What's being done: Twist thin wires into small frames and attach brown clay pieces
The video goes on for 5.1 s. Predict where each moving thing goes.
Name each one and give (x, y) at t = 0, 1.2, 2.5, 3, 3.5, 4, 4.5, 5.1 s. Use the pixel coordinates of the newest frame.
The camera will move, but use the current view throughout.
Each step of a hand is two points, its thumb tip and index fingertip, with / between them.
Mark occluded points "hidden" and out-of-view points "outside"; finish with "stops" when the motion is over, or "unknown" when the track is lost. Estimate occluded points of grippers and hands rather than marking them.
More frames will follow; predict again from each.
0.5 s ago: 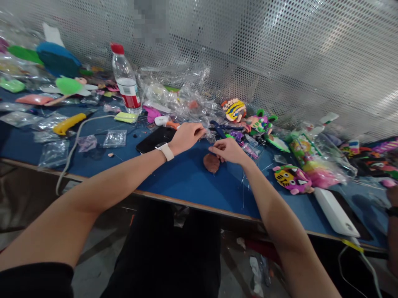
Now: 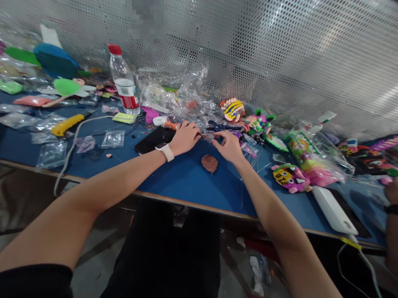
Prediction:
left hand: (199, 135)/(199, 136) (209, 136)/(205, 138) (203, 142)/(206, 140) (206, 141)/(211, 133) (206, 139)/(211, 135) (205, 137)/(210, 136) (204, 136)/(211, 136) (206, 139)/(210, 137)
right hand: (211, 139)/(212, 136) (211, 137)/(209, 137) (209, 145)/(209, 141) (212, 143)/(214, 136) (211, 141)/(212, 133) (212, 141)/(211, 136) (213, 140)/(220, 131) (214, 143)/(222, 133)

